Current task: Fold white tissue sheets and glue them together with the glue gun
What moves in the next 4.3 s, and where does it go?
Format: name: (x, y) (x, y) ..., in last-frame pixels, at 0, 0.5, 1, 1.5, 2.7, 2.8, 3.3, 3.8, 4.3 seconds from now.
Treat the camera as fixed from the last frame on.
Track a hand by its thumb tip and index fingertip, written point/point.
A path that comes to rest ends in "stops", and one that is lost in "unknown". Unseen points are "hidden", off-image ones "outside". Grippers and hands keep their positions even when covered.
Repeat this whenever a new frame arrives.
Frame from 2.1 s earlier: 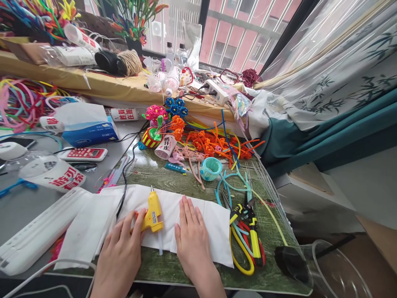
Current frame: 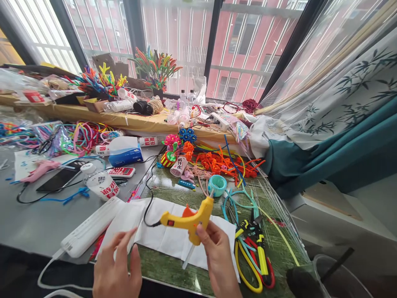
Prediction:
yellow hot glue gun: (196, 221) (238, 208) (236, 209) (238, 211) (229, 210) (230, 210) (227, 211) (223, 212) (220, 212)
long strip of joined white tissues: (166, 228) (172, 229) (188, 233) (193, 240) (176, 232) stops
left hand: (133, 247)/(133, 225) (125, 230)/(111, 227) (164, 239)/(165, 230) (169, 221)/(162, 211) (165, 234)/(165, 239) (165, 234)/(164, 242) (150, 227)/(150, 226) (111, 228)/(116, 215) (167, 232)/(161, 241)
right hand: (197, 227)/(193, 218) (240, 213)/(236, 204) (241, 214)/(238, 210) (244, 213)/(239, 208) (235, 212)/(231, 211) (235, 212)/(231, 211) (232, 214)/(228, 212) (227, 214)/(223, 213) (223, 215)/(220, 212)

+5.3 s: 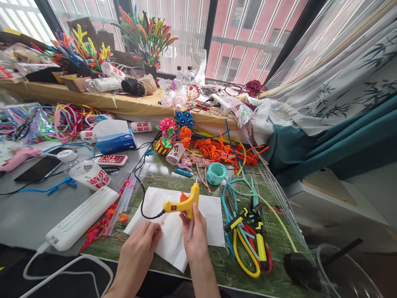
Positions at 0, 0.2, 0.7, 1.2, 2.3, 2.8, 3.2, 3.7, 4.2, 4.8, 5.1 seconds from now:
yellow hot glue gun: (188, 204) (188, 203) (188, 203) (188, 203) (189, 200) (188, 197) (191, 196) (191, 197) (190, 197) (208, 183) (206, 187)
long strip of joined white tissues: (172, 225) (172, 225) (172, 225) (172, 225) (172, 225) (172, 225) (172, 225) (172, 225) (172, 225) (167, 218) (169, 216)
left hand: (158, 230)/(157, 235) (155, 234)/(155, 238) (158, 226)/(157, 230) (162, 219)/(159, 218) (121, 226)/(117, 225) (154, 213)/(154, 212) (122, 219)/(120, 224) (162, 254)/(165, 229) (160, 257)/(149, 233) (179, 248)/(184, 231) (170, 238)/(173, 230)
right hand: (194, 204)/(188, 203) (194, 203)/(188, 202) (195, 204)/(188, 201) (195, 203)/(189, 201) (197, 203)/(191, 199) (198, 202)/(189, 198) (200, 204)/(191, 199) (200, 204)/(193, 198) (199, 204)/(192, 198) (214, 192)/(208, 189) (216, 198)/(209, 194)

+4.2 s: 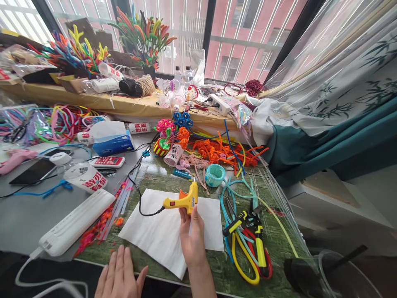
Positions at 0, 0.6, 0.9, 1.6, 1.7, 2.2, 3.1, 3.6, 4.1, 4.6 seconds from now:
yellow hot glue gun: (188, 200) (205, 186) (203, 190) (212, 192) (212, 192) (223, 192) (223, 190) (222, 190) (173, 202) (155, 206)
long strip of joined white tissues: (169, 228) (164, 222) (166, 220) (167, 218) (168, 219) (171, 221) (181, 225) (157, 220) (148, 222) (148, 222)
left hand: (157, 262)/(145, 238) (176, 253)/(181, 234) (166, 243)/(170, 234) (180, 225)/(172, 208) (168, 220)/(158, 206) (139, 215)/(136, 205) (164, 230)/(166, 214) (138, 219)/(137, 219) (160, 215)/(164, 201) (133, 216)/(141, 203)
right hand: (197, 207)/(190, 201) (212, 196)/(206, 192) (213, 203)/(206, 197) (221, 204)/(211, 196) (221, 204)/(213, 196) (230, 204)/(222, 199) (231, 203)/(223, 195) (228, 202)/(220, 194) (181, 210)/(175, 201) (173, 236)/(168, 218)

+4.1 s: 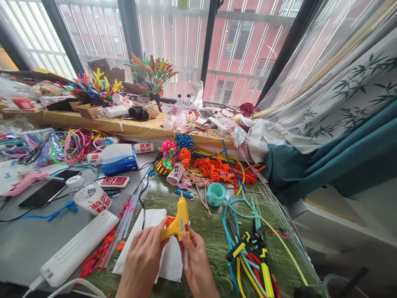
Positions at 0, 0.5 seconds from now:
yellow hot glue gun: (178, 223) (160, 227)
left hand: (166, 238)/(169, 222) (139, 238)/(147, 225)
right hand: (186, 232)/(180, 222) (177, 262)/(172, 241)

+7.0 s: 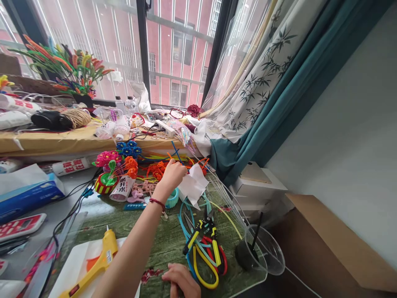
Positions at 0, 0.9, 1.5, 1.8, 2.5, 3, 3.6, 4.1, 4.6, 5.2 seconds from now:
yellow hot glue gun: (102, 258) (102, 258) (102, 258) (102, 258) (107, 258) (103, 255) (112, 262) (110, 261) (99, 242) (120, 252)
single white tissue sheet: hidden (172, 289) (172, 269) (170, 264) (175, 265) (175, 261) (174, 260) (172, 261) (172, 264) (174, 260)
left hand: (190, 176)/(189, 168) (153, 282)/outside (145, 268)/(143, 290) (147, 264)/(148, 282) (80, 289)/(93, 264) (85, 282)/(95, 256) (120, 270)/(117, 285) (114, 274)/(111, 286) (111, 250)/(104, 271) (130, 258)/(122, 277)

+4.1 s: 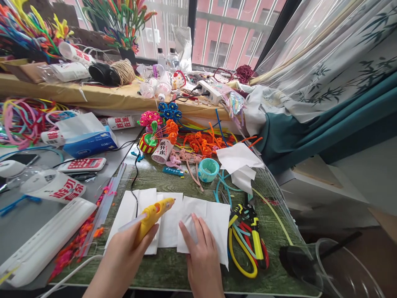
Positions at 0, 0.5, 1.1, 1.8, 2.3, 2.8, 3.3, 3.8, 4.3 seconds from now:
yellow hot glue gun: (153, 214) (144, 195) (160, 209) (161, 208) (161, 213) (160, 219) (158, 226) (153, 235) (155, 243)
left hand: (157, 226)/(153, 233) (155, 206)/(148, 221) (169, 215)/(161, 228) (168, 215)/(160, 228) (168, 219)/(159, 234) (167, 226)/(157, 241) (165, 236)/(153, 251) (159, 247)/(150, 263) (161, 255)/(161, 261)
right hand: (199, 252)/(180, 223) (197, 252)/(179, 226) (196, 241)/(192, 218) stops

